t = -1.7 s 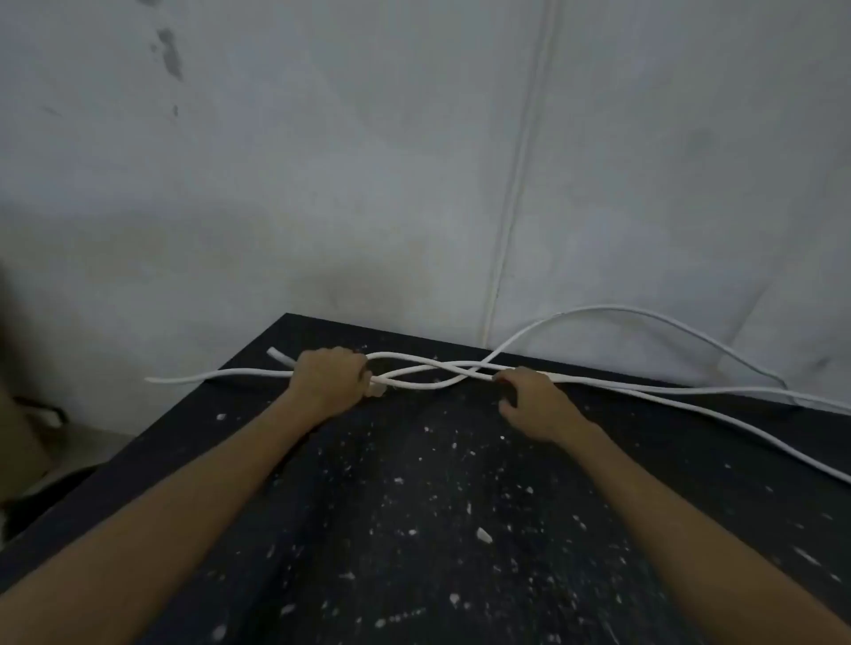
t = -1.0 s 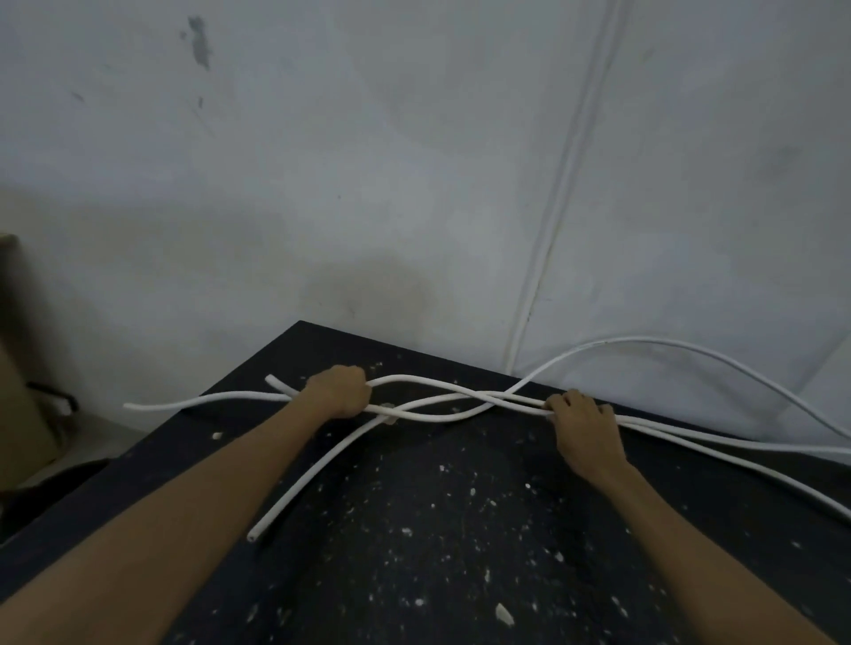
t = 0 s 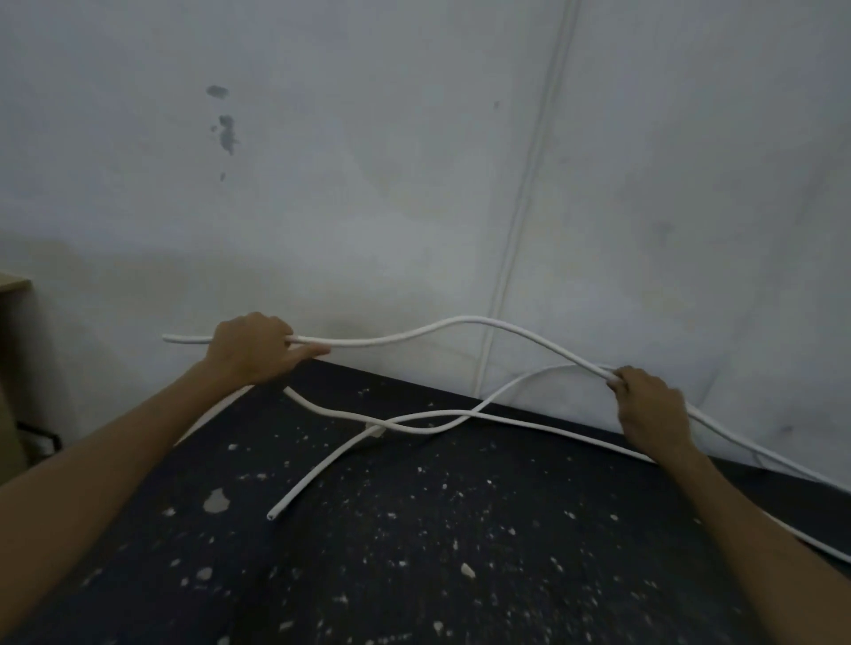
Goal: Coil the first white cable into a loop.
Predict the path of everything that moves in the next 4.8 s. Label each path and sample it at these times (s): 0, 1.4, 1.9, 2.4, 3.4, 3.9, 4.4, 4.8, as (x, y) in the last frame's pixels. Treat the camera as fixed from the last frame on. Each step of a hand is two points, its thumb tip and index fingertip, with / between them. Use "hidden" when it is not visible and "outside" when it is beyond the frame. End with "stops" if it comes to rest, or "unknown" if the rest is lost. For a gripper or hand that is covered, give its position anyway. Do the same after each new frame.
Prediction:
thick white cable: (512, 328) (631, 454) (686, 598) outside (538, 523) (526, 535) (498, 539) (448, 521)
left hand: (327, 347)/(272, 360) (444, 452)/(450, 462) (481, 520)/(499, 524) (544, 560)/(568, 552) (430, 403)/(443, 392) (411, 401)/(427, 421) (344, 381)/(346, 428) (373, 403)/(383, 458)
right hand: (619, 383)/(623, 391) (506, 486)/(500, 448) (397, 612)/(395, 593) (456, 457)/(445, 445) (683, 338)/(672, 328) (555, 304)/(585, 290) (550, 289)/(573, 309) (496, 378)/(466, 400)

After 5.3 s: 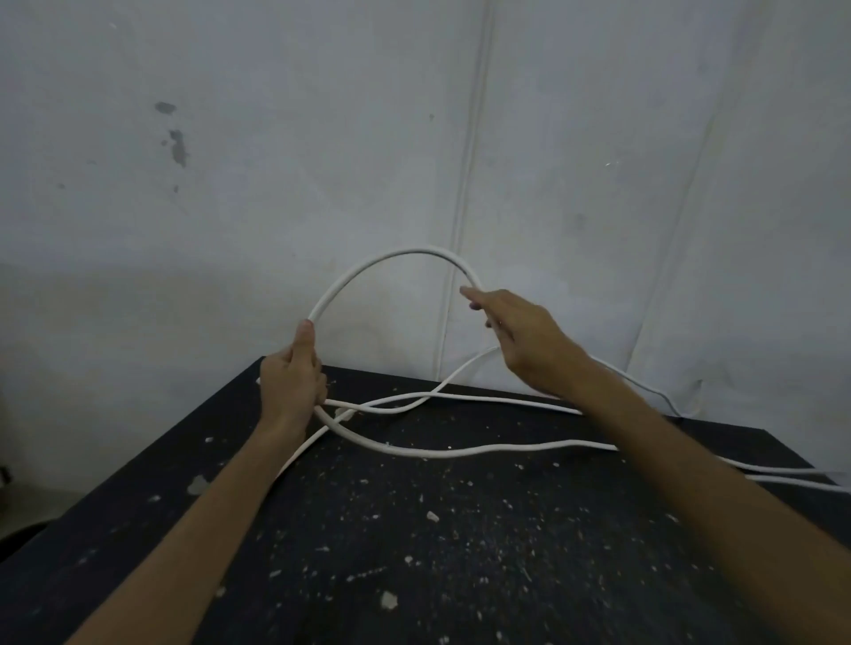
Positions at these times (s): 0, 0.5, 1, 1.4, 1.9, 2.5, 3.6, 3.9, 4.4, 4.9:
thick white cable: (425, 453) (429, 459) (411, 465) (421, 474) (425, 479) (380, 463) (419, 491) (424, 491) (470, 471) (455, 465)
left hand: (306, 322)/(312, 365) (341, 321)/(341, 356) (330, 354)/(355, 381) (323, 354)/(312, 387) (334, 348)/(319, 381) (328, 363)/(322, 394) (327, 367)/(324, 426) (372, 351)/(361, 405) (328, 378)/(347, 397) (344, 387)/(385, 390)
right hand: (494, 319)/(467, 290) (489, 436)/(491, 399) (428, 440)/(450, 406) (438, 448)/(437, 434) (431, 452)/(443, 428) (383, 395)/(390, 419) (428, 406)/(433, 424) (427, 413)/(433, 428) (367, 405)/(372, 404) (358, 396)/(358, 390)

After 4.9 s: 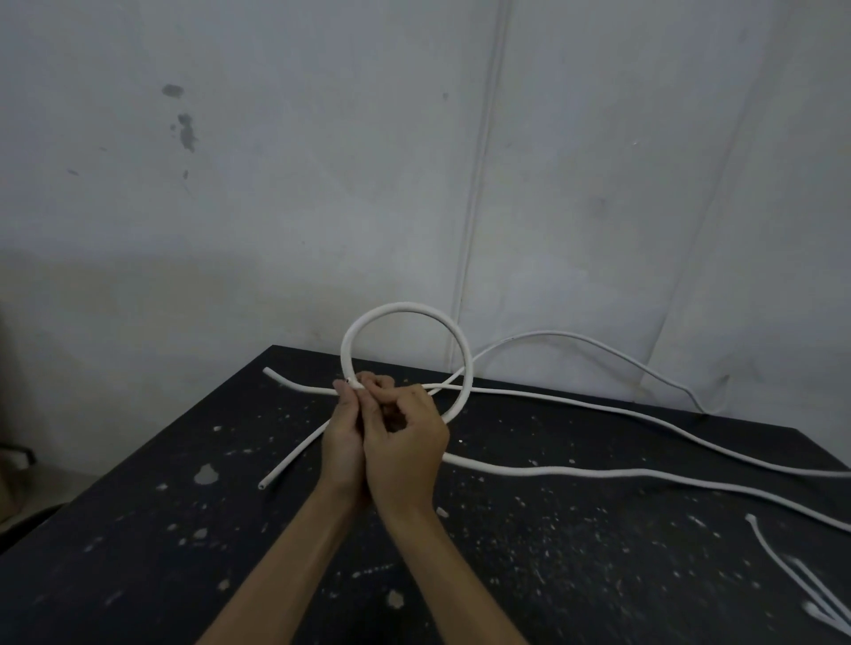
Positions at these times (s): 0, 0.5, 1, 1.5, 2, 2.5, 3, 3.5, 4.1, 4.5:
thick white cable: (465, 463) (428, 437) (405, 428) (419, 443) (415, 438) (404, 424) (404, 425) (411, 408) (402, 419) (359, 345)
left hand: (349, 378)/(392, 383) (336, 349)/(367, 374) (321, 353)/(366, 373) (307, 325)/(340, 367) (321, 315)/(330, 362) (241, 331)/(265, 379) (288, 353)/(300, 399) (336, 391)/(342, 432) (357, 378)/(368, 419) (360, 369)/(387, 384)
right hand: (363, 389)/(364, 382) (433, 376)/(449, 338) (417, 420)/(414, 413) (408, 452)/(426, 417) (461, 449)/(471, 460) (519, 427)/(542, 445) (501, 389)/(526, 400) (451, 351)/(472, 356) (396, 332)/(405, 351) (356, 367)/(348, 346)

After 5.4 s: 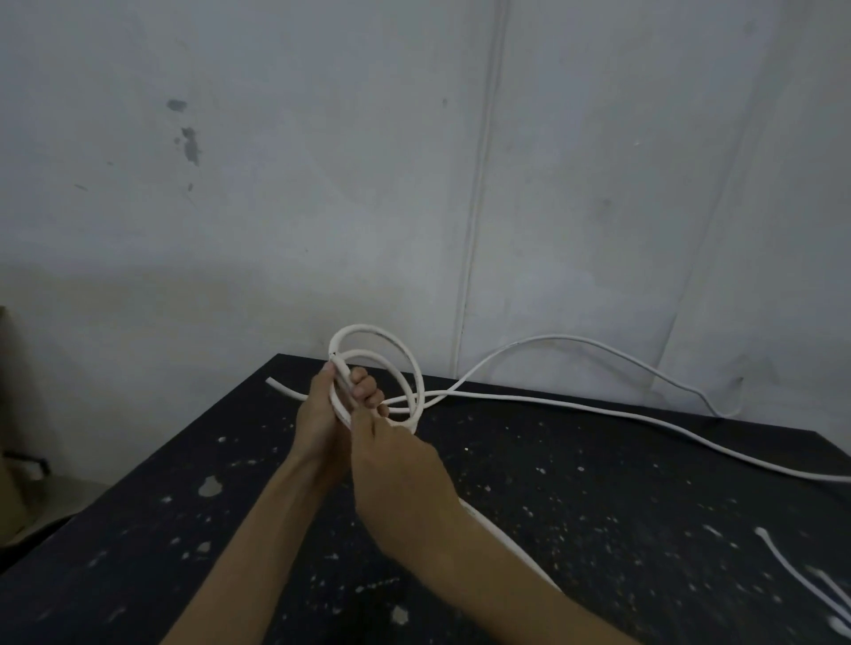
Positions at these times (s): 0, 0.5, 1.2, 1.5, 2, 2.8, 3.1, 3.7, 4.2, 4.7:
thick white cable: (386, 362) (356, 415) (370, 441) (371, 441) (388, 459) (411, 503) (421, 520) (422, 519) (417, 529) (420, 528)
left hand: (337, 360)/(355, 384) (277, 361)/(302, 384) (292, 361)/(305, 398) (298, 357)/(313, 398) (321, 360)/(358, 374) (347, 404)/(383, 404) (366, 410)/(403, 413) (389, 411)/(401, 428) (394, 414)/(396, 440) (399, 410)/(396, 440)
right hand: (359, 433)/(356, 406) (434, 457)/(457, 490) (435, 467)/(469, 467) (466, 440)/(498, 412) (512, 436)/(510, 443) (469, 416)/(489, 436) (448, 435)/(470, 428) (458, 432)/(466, 433) (453, 449)/(462, 453) (459, 444)/(465, 447)

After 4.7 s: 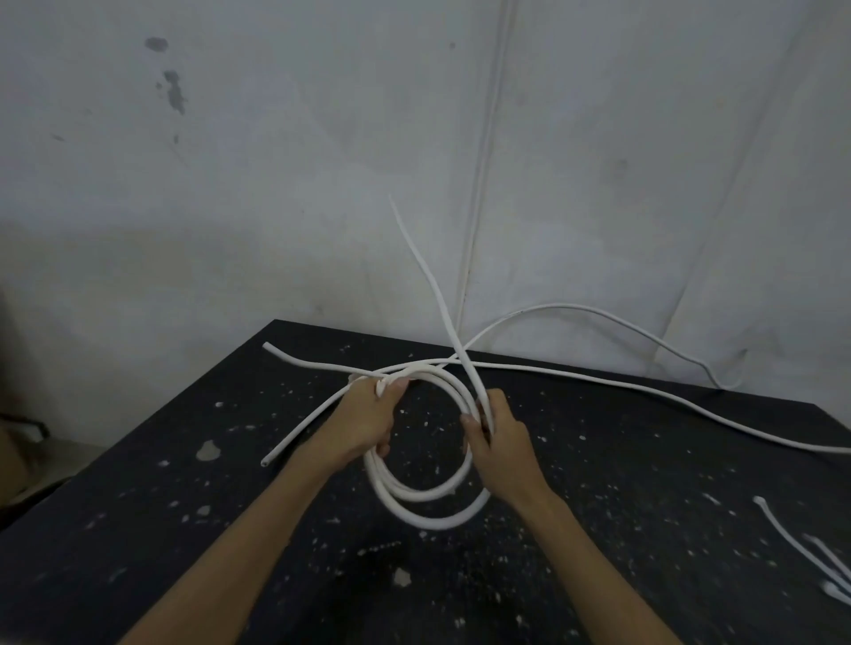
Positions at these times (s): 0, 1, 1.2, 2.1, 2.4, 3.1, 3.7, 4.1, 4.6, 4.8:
thick white cable: (423, 495) (445, 510) (444, 516) (447, 534) (457, 512) (470, 468) (492, 453) (493, 450) (453, 444) (448, 442)
left hand: (402, 377)/(399, 407) (410, 396)/(400, 423) (411, 399)/(401, 428) (409, 437)/(412, 452) (452, 440)/(448, 454) (497, 426)/(489, 452) (524, 427)/(521, 454) (514, 417)/(518, 446) (483, 422)/(473, 432) (469, 387)/(465, 419)
right hand: (463, 412)/(470, 415) (510, 374)/(496, 394) (497, 374)/(486, 396) (466, 386)/(472, 379) (473, 330)/(474, 328) (509, 300)/(501, 333) (554, 377)/(557, 384) (568, 389)/(539, 393) (525, 445)/(501, 451) (508, 454)/(479, 466)

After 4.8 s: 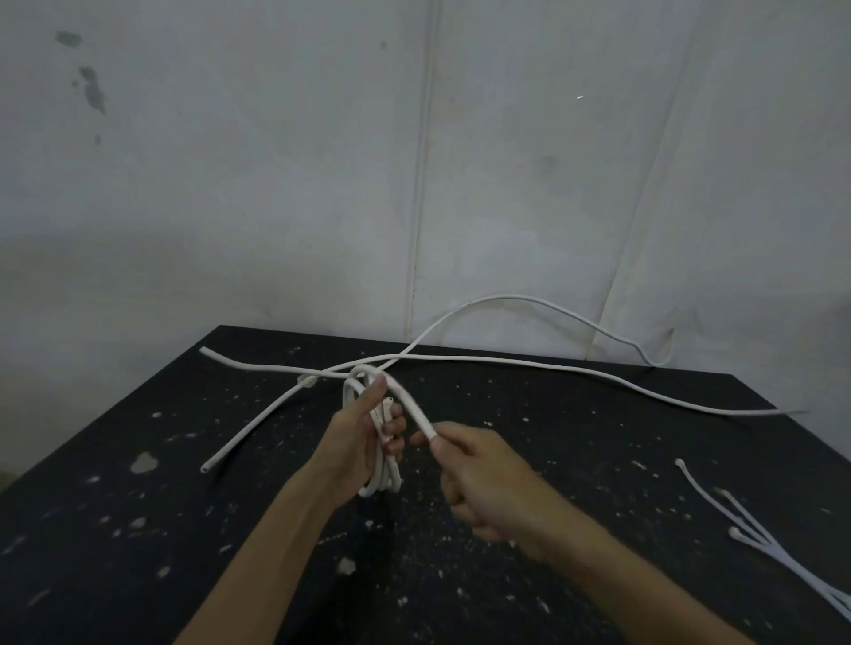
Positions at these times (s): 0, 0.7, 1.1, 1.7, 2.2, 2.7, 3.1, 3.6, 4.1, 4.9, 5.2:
thick white cable: (379, 428) (355, 422) (376, 418) (348, 410) (378, 426) (397, 427) (397, 431) (403, 439) (421, 451) (426, 459) (425, 458)
left hand: (398, 374)/(399, 406) (331, 360)/(344, 394) (300, 379)/(316, 413) (307, 386)/(304, 430) (340, 411)/(330, 442) (377, 405)/(341, 435) (366, 430)/(357, 438) (379, 415)/(375, 439) (367, 405)/(380, 449) (370, 417)/(376, 461) (382, 413)/(379, 459)
right hand: (434, 434)/(408, 448) (399, 466)/(405, 472) (412, 454)/(422, 472) (469, 428)/(444, 436) (464, 386)/(415, 408) (457, 379)/(451, 433) (437, 365)/(446, 420) (445, 388)/(458, 436) (464, 413)/(445, 436) (488, 424)/(472, 468) (478, 420)/(475, 468)

